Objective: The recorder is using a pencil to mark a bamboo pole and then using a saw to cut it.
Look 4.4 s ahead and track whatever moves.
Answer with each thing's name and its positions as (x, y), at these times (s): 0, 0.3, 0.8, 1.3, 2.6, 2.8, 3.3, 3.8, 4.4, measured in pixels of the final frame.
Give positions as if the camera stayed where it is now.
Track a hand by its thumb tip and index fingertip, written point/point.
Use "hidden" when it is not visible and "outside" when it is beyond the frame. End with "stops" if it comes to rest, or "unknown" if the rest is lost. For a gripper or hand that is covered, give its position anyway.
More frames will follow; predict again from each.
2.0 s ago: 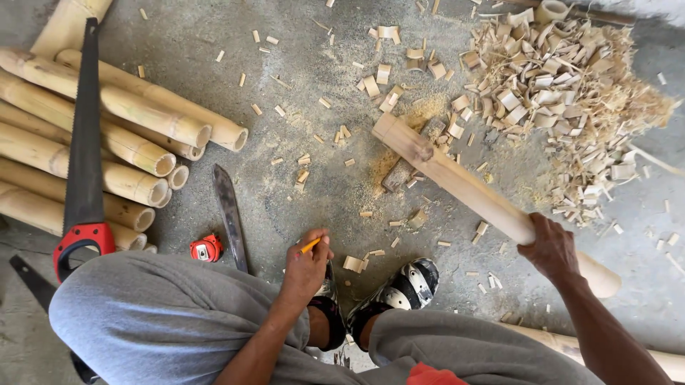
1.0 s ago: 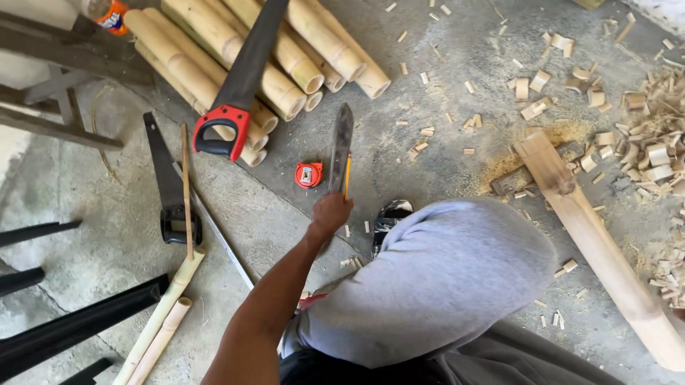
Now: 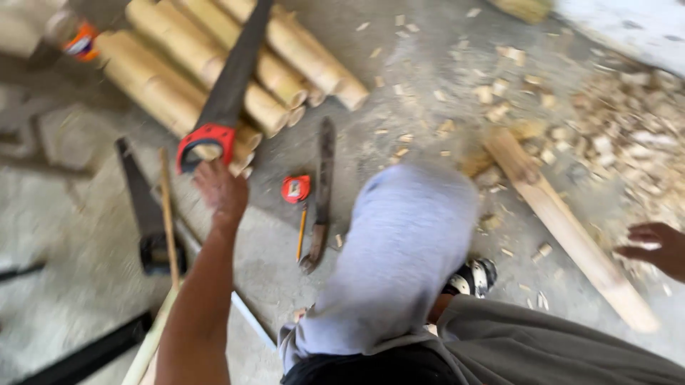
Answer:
red-handled hand saw: (228, 91) (237, 92) (185, 74) (133, 249) (480, 139) (476, 141) (479, 147) (479, 150) (475, 154)
pale bamboo pole: (568, 228) (568, 228) (568, 228) (568, 228) (537, 246) (541, 248) (546, 247) stops
left hand: (242, 174)/(223, 164) (233, 177)/(220, 167) (197, 144)/(176, 148) outside (414, 216)/(409, 192) (411, 216)/(407, 193) (413, 218)/(406, 200) (412, 221)/(406, 202) (410, 222)/(403, 207)
right hand: (629, 243)/(643, 221) (639, 277)/(661, 260) (610, 231)/(628, 204) (628, 241)/(649, 209) (489, 192)/(502, 174) (479, 196)/(501, 174) (479, 185)/(500, 173) (485, 163)/(493, 173) (486, 162)/(495, 171)

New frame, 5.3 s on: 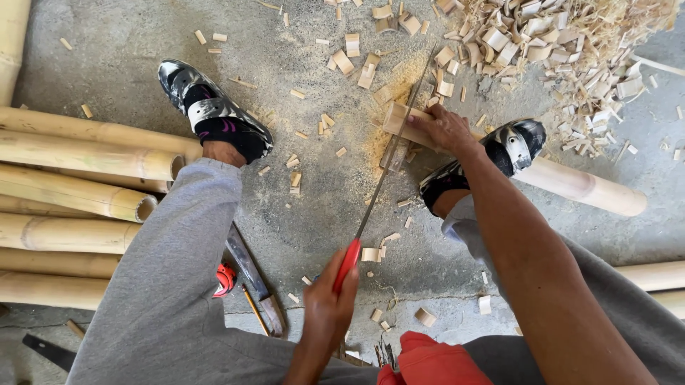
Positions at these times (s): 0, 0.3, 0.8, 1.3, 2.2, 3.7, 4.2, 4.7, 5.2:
red-handled hand saw: (383, 176) (377, 194) (383, 184) (390, 158) (396, 130) (371, 197) stops
left hand: (351, 271)/(342, 250) (346, 296)/(339, 273) (353, 279)/(344, 258) (359, 252)/(361, 236) (371, 212)/(367, 197) (337, 299)/(327, 276) (338, 298)/(329, 274) (337, 301)/(329, 279) (335, 301)/(324, 279)
right hand: (408, 120)/(425, 116) (408, 119)/(424, 116) (409, 119)/(425, 116) (409, 119)/(426, 116) (409, 121)/(424, 118) (414, 152)/(436, 121) stops

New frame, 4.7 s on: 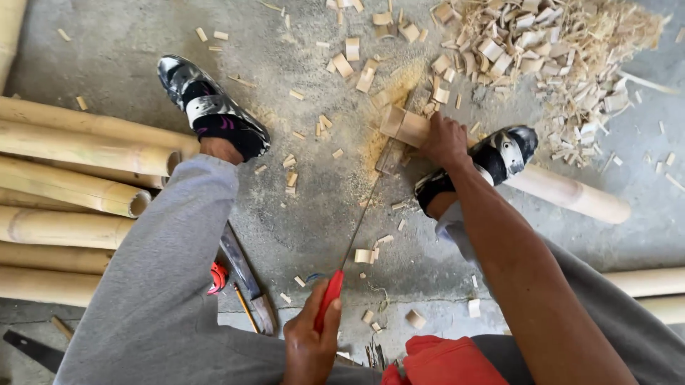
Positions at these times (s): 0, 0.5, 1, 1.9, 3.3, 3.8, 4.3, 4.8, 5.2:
red-handled hand saw: (369, 200) (369, 199) (388, 136) (383, 161) (395, 140) (393, 137) (395, 136) (392, 131) (381, 159)
left hand: (338, 297)/(330, 276) (336, 297)/(325, 275) (370, 211)/(358, 194) (355, 250)/(350, 231) (379, 219)/(372, 197) (372, 217)/(365, 196) (372, 220)/(365, 198) (372, 214)/(367, 192) (358, 241)/(358, 221)

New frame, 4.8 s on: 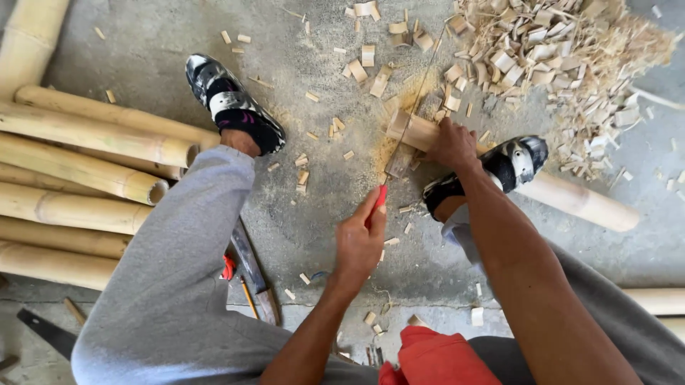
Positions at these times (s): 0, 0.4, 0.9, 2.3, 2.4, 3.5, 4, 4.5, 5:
red-handled hand saw: (404, 133) (392, 160) (390, 167) (379, 199) (389, 174) (395, 161) (398, 158) (397, 151) (355, 156)
left hand: (381, 212)/(378, 190) (367, 238)/(367, 220) (359, 258)/(359, 240) (352, 290)/(347, 264) (362, 263)/(357, 240) (375, 230)/(371, 209) (376, 230)/(372, 211) (379, 223)/(374, 204) (325, 255)/(319, 232)
right hand: (427, 161)/(442, 130) (421, 164)/(440, 134) (424, 165)/(439, 133) (426, 164)/(441, 132) (425, 164)/(441, 131) (425, 163)/(440, 131) (424, 165)/(439, 134) (424, 166)/(438, 132) (415, 112)/(422, 112)

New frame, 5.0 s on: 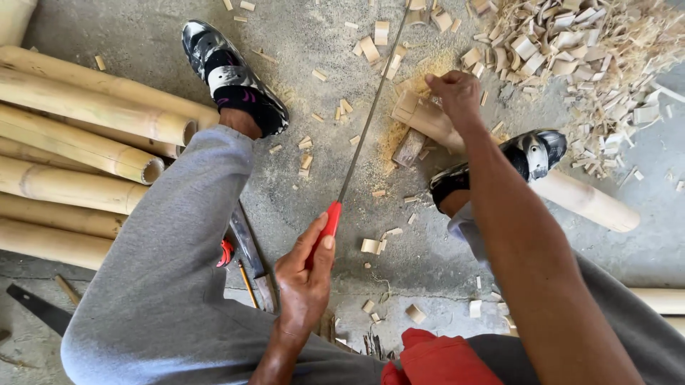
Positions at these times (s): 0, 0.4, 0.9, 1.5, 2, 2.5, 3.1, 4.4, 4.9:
red-handled hand saw: (364, 134) (372, 146) (380, 157) (369, 182) (368, 191) (367, 195) (405, 127) (380, 186) (378, 193)
left hand: (328, 240)/(322, 215) (328, 250)/(321, 226) (335, 253)/(330, 232) (322, 277)/(319, 255) (326, 277)/(323, 251) (324, 280)/(319, 256) (368, 206)/(363, 185) (341, 281)/(336, 259) (342, 284)/(337, 261)
right hand: (426, 88)/(432, 88) (440, 154)/(451, 122) (448, 132)/(450, 110) (439, 145)/(450, 113) (440, 145)/(451, 116) (438, 146)/(452, 112) (431, 143)/(452, 108) (440, 148)/(452, 110) (438, 153)/(448, 116)

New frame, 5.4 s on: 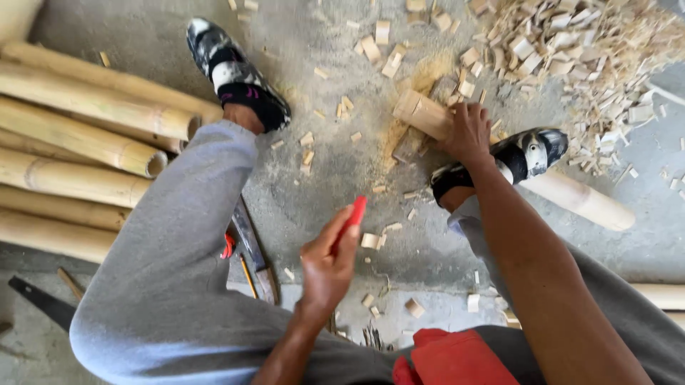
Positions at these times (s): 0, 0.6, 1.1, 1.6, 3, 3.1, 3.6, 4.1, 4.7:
red-handled hand saw: (383, 144) (347, 150) (383, 162) (380, 169) (369, 194) (378, 177) (380, 172) (392, 137) (385, 156)
pale bamboo pole: (514, 161) (511, 157) (508, 165) (509, 162) (508, 164) (509, 166) (508, 165) (505, 166) (505, 174)
left hand: (352, 228)/(347, 207) (313, 252)/(303, 231) (342, 261)/(333, 240) (343, 265)/(336, 244) (330, 290)/(325, 270) (337, 266)/(334, 246) (339, 262)/(336, 242) (366, 208)/(361, 188) (348, 243)/(346, 223)
right hand: (434, 150)/(452, 112) (436, 150)/(453, 114) (440, 158)/(447, 129) (409, 119)/(431, 121) (407, 119)/(430, 122) (408, 120)/(431, 123) (408, 119)/(429, 121) (420, 154)/(438, 119) (427, 156)/(442, 126)

